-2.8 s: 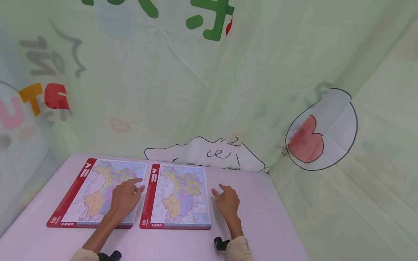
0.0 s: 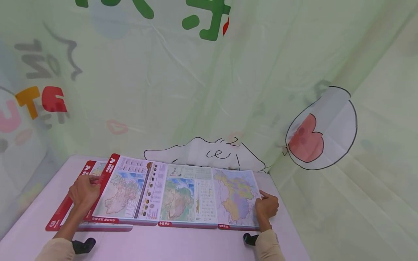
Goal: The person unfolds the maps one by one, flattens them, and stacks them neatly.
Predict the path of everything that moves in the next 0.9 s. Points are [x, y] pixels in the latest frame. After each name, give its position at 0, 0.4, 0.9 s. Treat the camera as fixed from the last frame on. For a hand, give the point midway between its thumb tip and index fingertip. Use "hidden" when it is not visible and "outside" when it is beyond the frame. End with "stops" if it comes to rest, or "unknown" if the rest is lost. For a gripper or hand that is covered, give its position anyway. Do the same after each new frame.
left hand: [108, 179] [107, 182] [82, 195]
right hand: [271, 195] [270, 197] [209, 181]

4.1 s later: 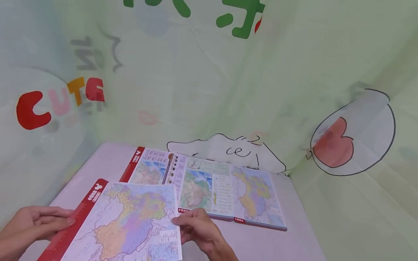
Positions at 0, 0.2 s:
red-edged folding map: [121, 226] [151, 201]
right hand: [181, 220] [199, 204]

